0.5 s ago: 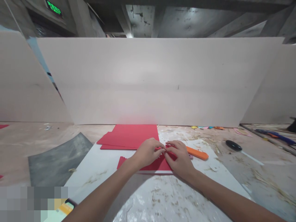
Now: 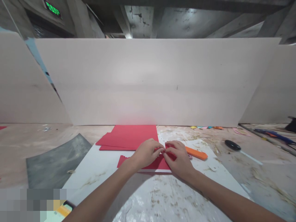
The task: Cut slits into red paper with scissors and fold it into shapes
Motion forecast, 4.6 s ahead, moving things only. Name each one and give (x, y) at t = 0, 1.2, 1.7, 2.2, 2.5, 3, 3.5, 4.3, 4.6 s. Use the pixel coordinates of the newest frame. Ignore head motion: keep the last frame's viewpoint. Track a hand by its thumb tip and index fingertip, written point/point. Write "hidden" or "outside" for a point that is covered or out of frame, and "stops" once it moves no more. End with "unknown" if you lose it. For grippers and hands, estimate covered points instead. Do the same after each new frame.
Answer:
red paper strip with slits and white edge: (156, 164) (159, 162) (159, 160) (157, 164) (155, 158) (157, 157) (158, 159) (160, 156) (160, 157)
left hand: (163, 149)/(165, 155) (161, 149)/(164, 155) (161, 148)/(163, 154) (162, 152)/(162, 155) (158, 145)/(161, 151) (159, 145)/(161, 143) (162, 148)/(164, 154) (163, 146)/(165, 146) (164, 146)/(167, 149)

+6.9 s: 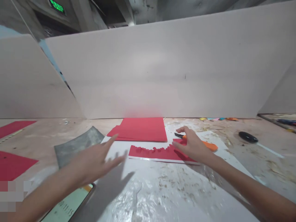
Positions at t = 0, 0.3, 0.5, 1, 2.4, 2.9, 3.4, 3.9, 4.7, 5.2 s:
red paper strip with slits and white edge: (164, 155) (165, 156) (169, 160) (180, 160) (180, 160) (180, 160) (180, 160) (180, 160) (171, 159) (169, 144)
smartphone: (69, 204) (83, 194) (90, 189) (113, 174) (148, 159) (148, 160) (148, 159) (112, 167) (104, 176) (101, 177)
right hand: (175, 142)/(178, 134) (178, 143)/(179, 133) (177, 147)/(178, 135) (143, 218)/(140, 167) (148, 178)/(145, 152) (154, 159)/(149, 151) (153, 184)/(146, 157) (173, 167)/(169, 154) (187, 156)/(186, 153) (186, 138)/(189, 142)

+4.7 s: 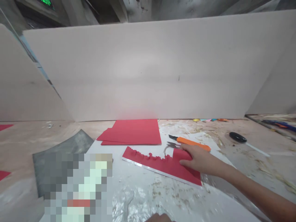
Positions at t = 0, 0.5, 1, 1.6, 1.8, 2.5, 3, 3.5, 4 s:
red paper strip with slits and white edge: (164, 165) (162, 150) (152, 137) (150, 142) (147, 142) (149, 140) (153, 143) (155, 146) (156, 146)
smartphone: (88, 191) (82, 194) (69, 200) stops
right hand: (181, 161)/(180, 157) (180, 143)/(182, 147) (167, 132)/(168, 133) (180, 148)/(183, 148) (178, 143)/(183, 147) (177, 137)/(179, 149) (177, 140)/(180, 149) (174, 142)/(180, 151) (173, 142)/(182, 151)

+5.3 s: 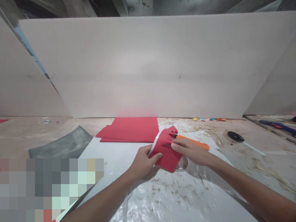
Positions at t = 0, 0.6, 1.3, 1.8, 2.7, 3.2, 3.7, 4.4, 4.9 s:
red paper strip with slits and white edge: (165, 148) (163, 147) (162, 145) (159, 147) (160, 162) (158, 159) (158, 167) (163, 170) (158, 157)
left hand: (163, 154)/(163, 154) (162, 151)/(162, 149) (158, 140)/(161, 138) (137, 124)/(138, 126) (169, 173)/(164, 146) (165, 163)/(161, 145) (159, 156)/(165, 156) (162, 165)/(166, 155) (166, 160)/(161, 144)
right hand: (170, 144)/(174, 154) (174, 138)/(178, 147) (170, 145)/(164, 145) (183, 147)/(182, 149) (184, 155)/(173, 159) (179, 150)/(170, 147) (173, 146)/(170, 142) (165, 160)/(167, 155) (174, 152)/(171, 154)

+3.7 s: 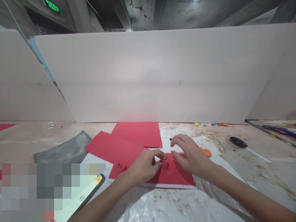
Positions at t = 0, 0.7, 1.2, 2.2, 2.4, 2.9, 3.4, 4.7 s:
red paper strip with slits and white edge: (160, 173) (165, 176) (160, 163) (162, 162) (162, 166) (162, 168) stops
left hand: (161, 162)/(167, 162) (164, 171)/(168, 161) (168, 166)/(163, 150) (162, 154)/(163, 148) (162, 155)/(167, 147) (163, 154)/(167, 151) (163, 154)/(167, 153) (165, 154)/(166, 155)
right hand: (175, 152)/(171, 148) (167, 167)/(168, 161) (176, 158)/(173, 160) (167, 154)/(170, 160) (167, 157)/(169, 162) (168, 160)/(168, 164) (168, 157)/(165, 159) (170, 160)/(169, 163)

